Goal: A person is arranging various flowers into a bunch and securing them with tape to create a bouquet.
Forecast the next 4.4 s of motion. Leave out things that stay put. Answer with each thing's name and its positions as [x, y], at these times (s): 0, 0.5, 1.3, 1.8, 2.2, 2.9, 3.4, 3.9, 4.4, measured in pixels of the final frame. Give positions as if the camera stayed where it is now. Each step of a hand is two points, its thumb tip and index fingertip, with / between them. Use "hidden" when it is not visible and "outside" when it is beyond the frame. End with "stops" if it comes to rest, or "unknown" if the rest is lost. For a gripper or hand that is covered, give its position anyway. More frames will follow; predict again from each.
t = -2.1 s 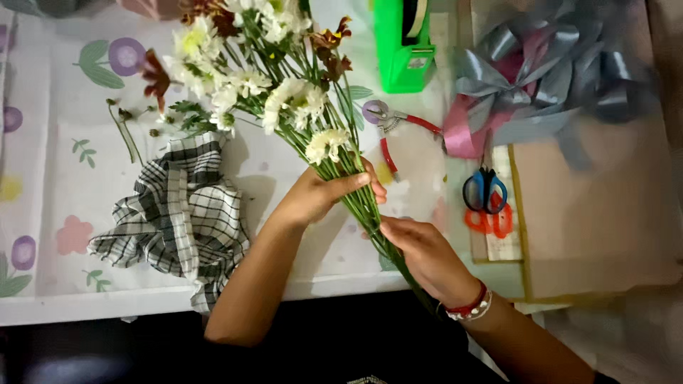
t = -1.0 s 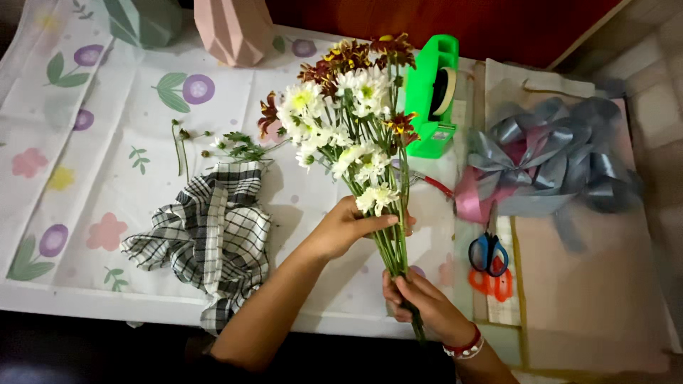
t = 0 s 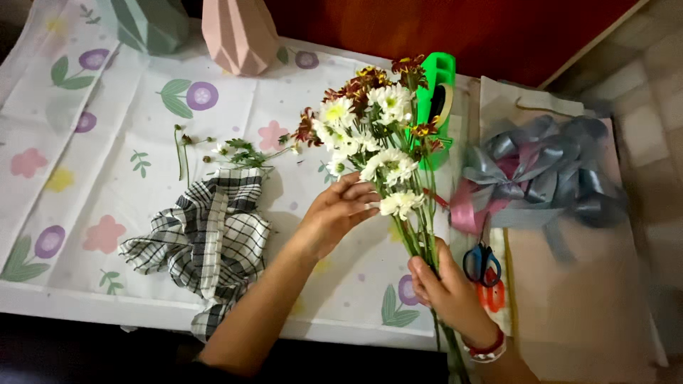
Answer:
bunch of white and dark red flowers: [390, 174] [374, 186] [384, 204] [392, 208] [397, 209] [397, 211] [401, 213] [400, 212] [391, 210]
left hand: [363, 204]/[361, 178] [353, 204]/[336, 209] [382, 223]/[350, 229] [391, 230]/[384, 200] [383, 232]/[374, 195] [383, 238]/[386, 209] [337, 217]/[340, 179] [375, 244]/[388, 219] [383, 234]/[380, 234]
right hand: [416, 260]/[419, 263] [415, 270]/[409, 261] [414, 284]/[409, 282] [399, 289]/[413, 260] [411, 276]/[411, 261] [416, 282]/[418, 283] [417, 279]/[410, 276] [416, 280]/[417, 282] [409, 269]/[405, 257]

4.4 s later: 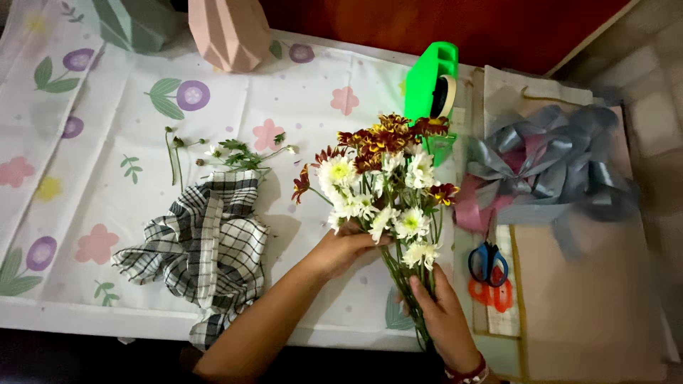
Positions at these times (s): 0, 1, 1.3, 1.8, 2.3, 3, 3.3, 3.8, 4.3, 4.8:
bunch of white and dark red flowers: [393, 213] [391, 226] [388, 217] [403, 205] [405, 205] [411, 207] [408, 206] [395, 212] [390, 216] [385, 222]
left hand: [384, 239]/[381, 239] [393, 262]/[365, 245] [392, 247]/[395, 238] [379, 221]/[383, 225] [368, 217]/[353, 224] [376, 215]/[360, 212] [373, 218]/[355, 201] [395, 241]/[353, 247] [400, 242]/[377, 210] [399, 251]/[398, 229]
right hand: [413, 275]/[408, 261] [411, 292]/[393, 288] [406, 286]/[393, 277] [415, 276]/[410, 262] [410, 273]/[406, 279] [412, 275]/[410, 278] [408, 278]/[413, 281] [405, 282]/[396, 273] [399, 283]/[394, 273] [397, 291]/[388, 280]

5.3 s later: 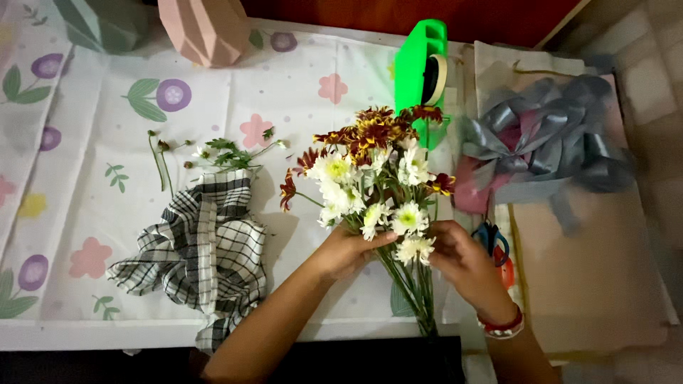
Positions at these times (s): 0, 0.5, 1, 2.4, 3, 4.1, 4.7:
bunch of white and dark red flowers: [384, 209] [384, 215] [387, 226] [367, 192] [379, 198] [380, 190] [384, 196]
left hand: [394, 237]/[399, 215] [391, 249]/[389, 230] [392, 257]/[387, 253] [383, 224]/[380, 209] [383, 232]/[380, 223] [386, 223]/[349, 229] [326, 180]/[322, 169]
right hand: [428, 257]/[427, 232] [428, 255]/[429, 248] [435, 270]/[432, 258] [437, 243]/[446, 214] [409, 173]/[421, 181] [406, 256]/[396, 250] [411, 262]/[404, 263]

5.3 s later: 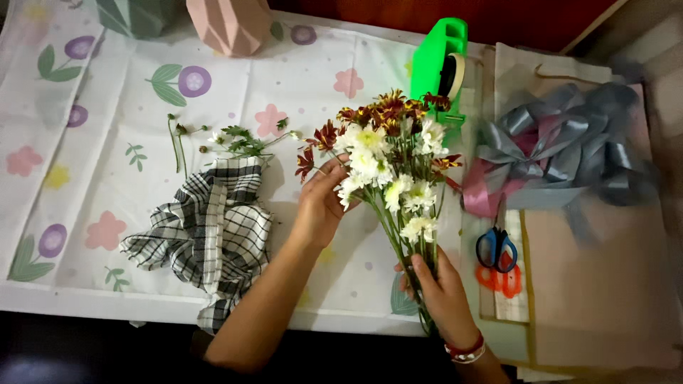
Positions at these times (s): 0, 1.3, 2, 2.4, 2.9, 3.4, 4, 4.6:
bunch of white and dark red flowers: [401, 192] [390, 197] [391, 199] [389, 204] [387, 205] [373, 185] [371, 185] [372, 203]
left hand: [341, 170]/[347, 159] [335, 176]/[336, 172] [401, 241]/[385, 211] [399, 237]/[353, 207] [398, 237]/[401, 216] [387, 210]/[361, 196] [377, 192]/[371, 180] [316, 191]/[325, 187]
right hand: [415, 257]/[409, 257] [411, 266]/[411, 263] [442, 247]/[428, 230] [436, 233]/[435, 213] [439, 229]/[438, 209] [423, 243]/[396, 226] [388, 264]/[393, 234] [394, 281]/[411, 240]

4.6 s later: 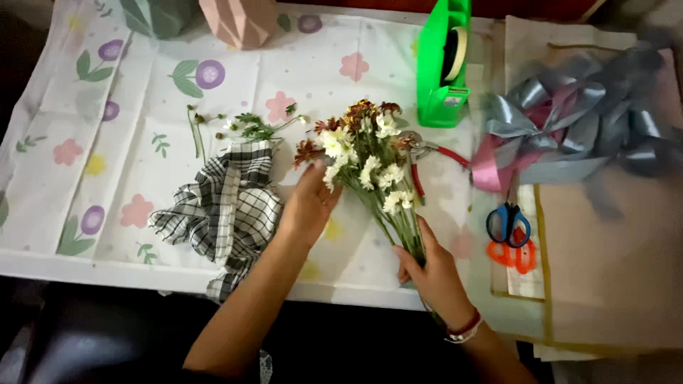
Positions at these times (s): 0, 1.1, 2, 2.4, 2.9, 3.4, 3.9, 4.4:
bunch of white and dark red flowers: [376, 178] [368, 181] [364, 185] [361, 186] [365, 187] [363, 186] [359, 183] [358, 184]
left hand: [319, 165]/[329, 163] [303, 145]/[293, 123] [355, 219]/[360, 219] [359, 222]/[367, 216] [357, 223]/[366, 216] [356, 217]/[362, 217] [357, 217]/[361, 214] [337, 163]/[345, 154]
right hand: [397, 252]/[416, 213] [418, 213]/[415, 197] [388, 196]/[394, 179] [386, 197]/[393, 178] [394, 200]/[397, 186] [388, 199]/[400, 174] [359, 171]/[360, 168] [362, 174]/[354, 165]

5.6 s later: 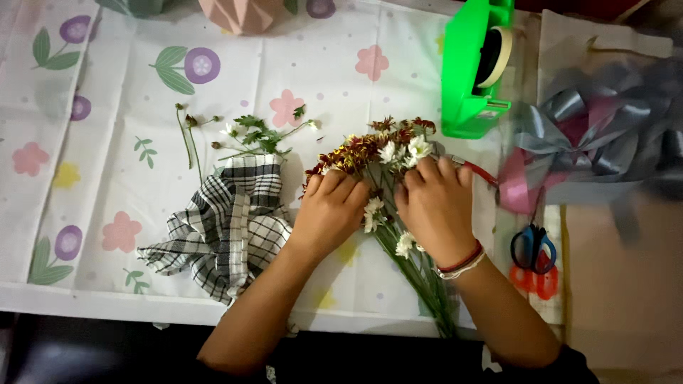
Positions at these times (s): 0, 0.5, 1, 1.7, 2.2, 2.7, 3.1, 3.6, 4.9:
bunch of white and dark red flowers: [384, 203] [384, 203] [384, 206] [393, 205] [400, 204] [399, 205] [404, 208] [398, 211] [398, 215]
left hand: [358, 193]/[359, 190] [363, 191]/[370, 184] [360, 195]/[364, 189] [365, 192]/[377, 184] [372, 193]/[379, 184] [369, 195]/[382, 183] [372, 192]/[391, 185] [396, 267]/[393, 249] [377, 251]/[387, 237]
right hand: [399, 180]/[413, 190] [392, 199]/[397, 197] [400, 195]/[404, 191] [430, 195]/[430, 184] [438, 208]/[433, 198] [437, 218]/[437, 206] [446, 228]/[448, 219] [431, 270]/[442, 252] [426, 280]/[432, 265]

